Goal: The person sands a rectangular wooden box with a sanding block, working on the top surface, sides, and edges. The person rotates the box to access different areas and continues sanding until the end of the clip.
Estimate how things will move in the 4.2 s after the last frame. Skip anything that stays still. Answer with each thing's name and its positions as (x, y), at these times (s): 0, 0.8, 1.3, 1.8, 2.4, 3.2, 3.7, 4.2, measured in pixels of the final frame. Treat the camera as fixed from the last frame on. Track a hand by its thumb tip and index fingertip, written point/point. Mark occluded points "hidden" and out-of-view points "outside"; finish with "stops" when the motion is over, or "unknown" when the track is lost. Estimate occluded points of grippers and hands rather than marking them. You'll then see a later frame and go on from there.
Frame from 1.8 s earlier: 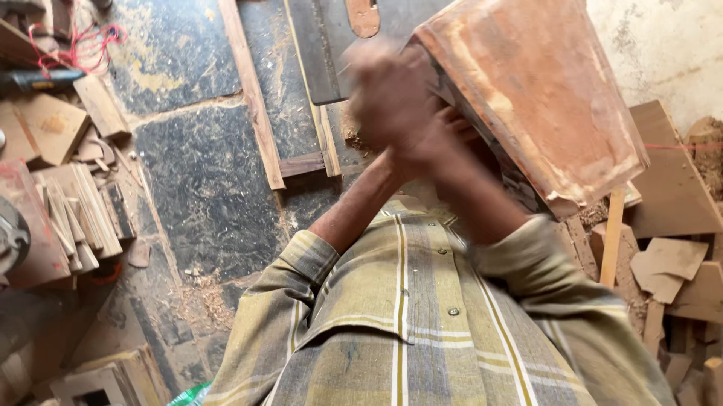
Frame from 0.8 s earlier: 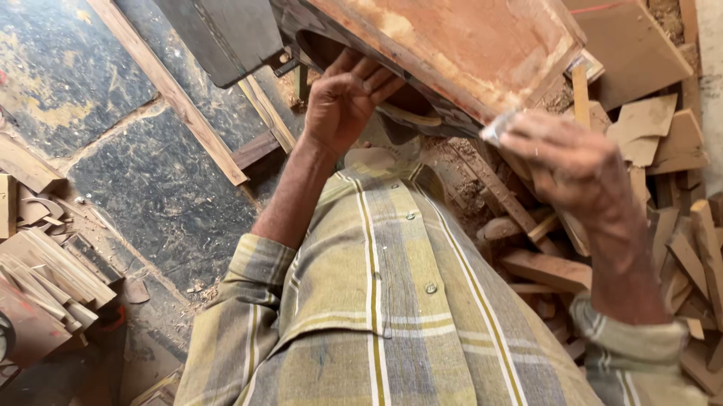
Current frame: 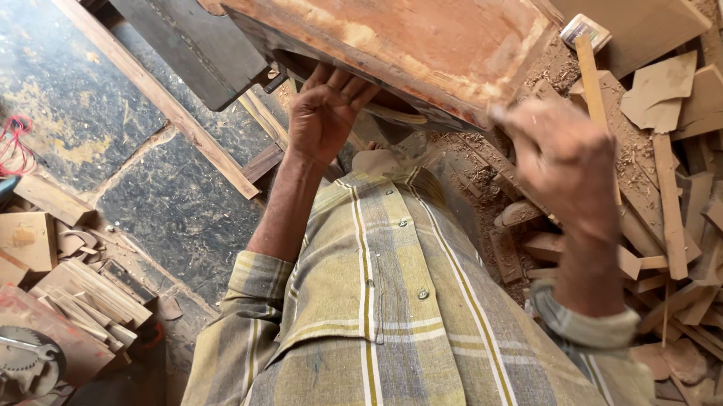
wooden speaker box with oval hole: (401, 47) (380, 66) (361, 82) (383, 72) (328, 82) (292, 88) stops
small green putty scraper: (505, 115) (452, 95) (472, 112) (521, 144) (524, 139) (470, 146) (472, 173) (348, 199)
left hand: (336, 94)/(337, 44) (347, 100)/(347, 48) (344, 103)/(344, 48) (392, 106)/(361, 77) (413, 159)/(343, 84) (310, 152)/(304, 116) (254, 192)/(379, 115) (301, 201)/(375, 91)
right hand: (516, 118)/(505, 113) (461, 111)/(451, 100) (497, 115)/(479, 125) (540, 149)/(529, 144) (522, 141)/(523, 131) (486, 142)/(484, 130) (487, 166)/(479, 162) (352, 186)/(333, 182)

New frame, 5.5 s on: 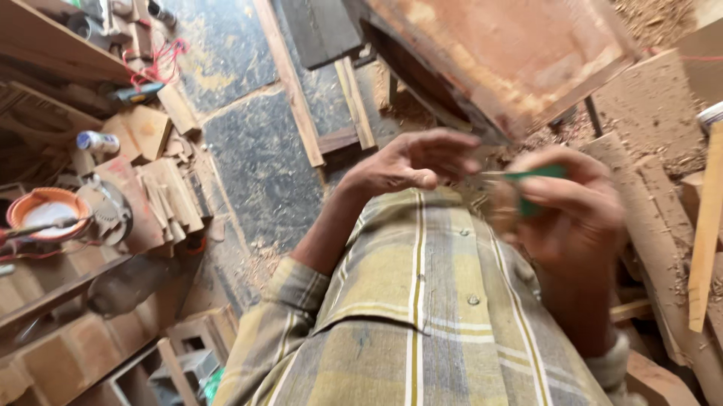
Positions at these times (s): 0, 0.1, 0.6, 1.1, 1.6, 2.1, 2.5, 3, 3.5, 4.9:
wooden speaker box with oval hole: (491, 59) (491, 59) (491, 63) (502, 54) (492, 66) (411, 62) (356, 70) (321, 74) (273, 88) (290, 82)
small green putty scraper: (522, 189) (593, 204) (668, 256) (671, 275) (689, 271) (676, 232) (617, 160) (405, 94) (242, 36) (243, 39)
left hand: (438, 182)/(476, 135) (455, 171)/(465, 133) (514, 156)/(511, 137) (523, 109)/(540, 99) (506, 13)/(499, 11) outside (330, 52)/(309, 26) (351, 62)/(327, 36) (346, 65)/(332, 30) (362, 55)/(349, 47)
right hand: (542, 187)/(527, 184) (613, 202)/(598, 191) (697, 257)/(685, 251) (699, 271)/(693, 254) (715, 272)/(711, 250) (707, 224)/(695, 210) (644, 155)/(641, 145) (410, 96)/(405, 83) (253, 36)/(252, 40) (235, 39)/(238, 41)

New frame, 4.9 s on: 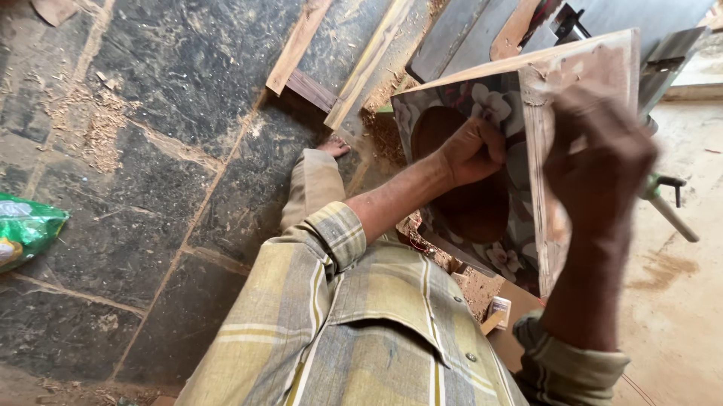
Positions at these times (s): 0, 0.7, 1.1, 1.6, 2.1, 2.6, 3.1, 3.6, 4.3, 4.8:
wooden speaker box with oval hole: (520, 158) (519, 156) (517, 157) (503, 165) (518, 163) (517, 156) (516, 158) (520, 157) stops
small green putty scraper: (554, 99) (545, 158) (563, 163) (519, 51) (480, 54) (574, 70) (587, 59) (603, 60) (535, 73) (563, 99)
left hand: (500, 142)/(502, 128) (498, 143)/(490, 135) (492, 143)/(480, 138) (497, 140)/(489, 131) (499, 138)/(488, 136) (500, 138)/(490, 135) (504, 141)/(494, 136) (502, 139)/(498, 131) (500, 140)/(506, 128) (500, 140)/(498, 132)
right hand: (550, 89)/(544, 87) (551, 162)/(545, 150) (567, 161)/(572, 140) (564, 55)/(560, 36) (574, 48)/(568, 36) (576, 63)/(568, 64) (589, 48)/(578, 55) (607, 53)/(594, 58) (547, 101)/(537, 101) (568, 76)/(554, 81)

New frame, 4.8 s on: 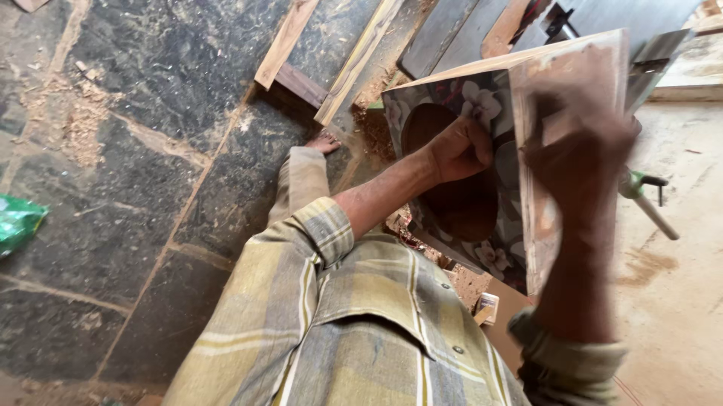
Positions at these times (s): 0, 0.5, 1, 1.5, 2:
small green putty scraper: (542, 104) (538, 123) (533, 139) (535, 151) (579, 126)
left hand: (485, 142)/(483, 134) (483, 141)/(489, 130) (482, 142)/(472, 136) (482, 142)/(481, 136) (476, 135)/(462, 138)

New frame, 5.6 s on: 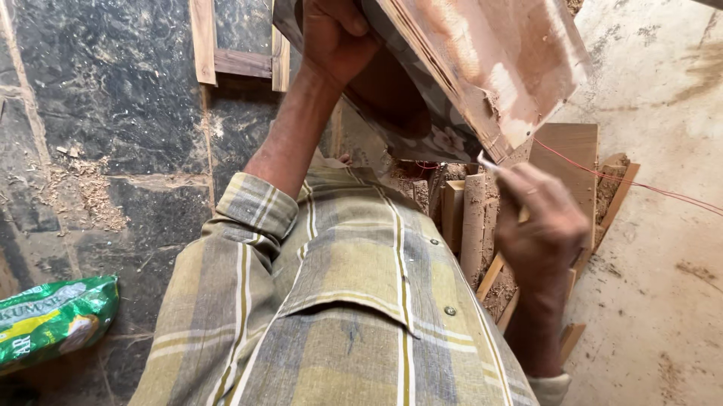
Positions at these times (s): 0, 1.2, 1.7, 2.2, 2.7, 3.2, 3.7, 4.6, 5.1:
wooden speaker box with oval hole: (441, 62) (441, 63) (435, 64) (436, 59) (437, 53) (432, 48) (421, 36) (416, 33) (414, 47)
small green putty scraper: (493, 166) (508, 65) (499, 165) (470, 118) (506, 131) (594, 91) (513, 92) (547, 118) outside
right hand: (505, 174)/(505, 170) (526, 78)/(521, 80) (509, 168)/(505, 163) (475, 132)/(469, 128) (518, 148)/(515, 145) (609, 97)/(606, 84) (514, 96)/(514, 83) (563, 112)/(556, 109) outside/(525, 5)

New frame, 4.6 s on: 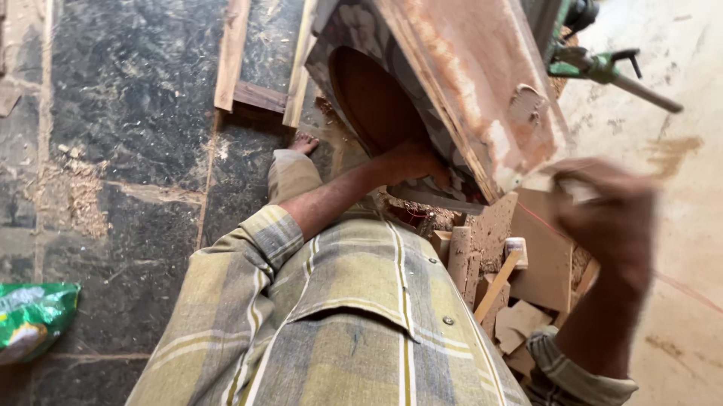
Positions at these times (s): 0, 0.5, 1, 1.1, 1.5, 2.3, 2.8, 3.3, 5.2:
wooden speaker box with oval hole: (435, 90) (434, 101) (435, 101) (433, 104) (430, 109) (435, 106) (439, 105) (442, 103) hidden
small green putty scraper: (544, 171) (518, 74) (557, 159) (545, 125) (516, 110) (473, 88) (515, 142) (484, 141) (533, 301)
right hand: (558, 168)/(552, 165) (542, 73)/(533, 80) (578, 155)/(573, 150) (568, 132)/(563, 126) (536, 110)/(526, 115) (494, 83)/(488, 95) (528, 148)/(522, 144) (512, 143)/(493, 156) (533, 313)/(544, 303)

